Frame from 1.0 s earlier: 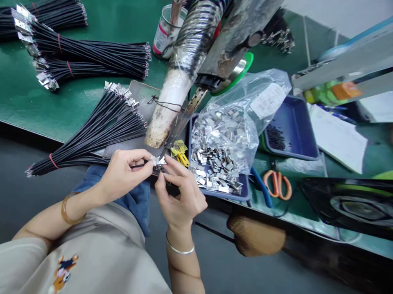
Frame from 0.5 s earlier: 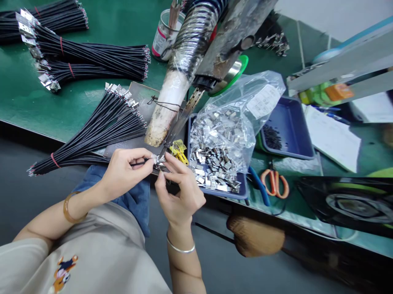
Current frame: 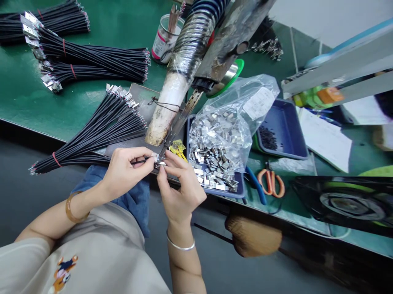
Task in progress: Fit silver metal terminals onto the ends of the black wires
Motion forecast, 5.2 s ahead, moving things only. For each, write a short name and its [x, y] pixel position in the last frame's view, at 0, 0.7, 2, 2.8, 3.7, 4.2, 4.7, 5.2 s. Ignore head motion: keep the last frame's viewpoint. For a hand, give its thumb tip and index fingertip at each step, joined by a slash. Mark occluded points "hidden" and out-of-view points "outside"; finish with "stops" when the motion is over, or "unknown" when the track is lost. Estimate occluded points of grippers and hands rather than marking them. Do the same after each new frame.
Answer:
silver metal terminal: hidden hidden hidden hidden hidden [205, 178] [175, 171] [161, 168]
left hand: [153, 161]/[156, 164] [153, 161]/[156, 165] [156, 160]/[155, 169] [147, 182]/[152, 187] [140, 159]/[143, 162] [152, 174]/[154, 173] [157, 169]/[154, 171] [154, 171]/[155, 173]

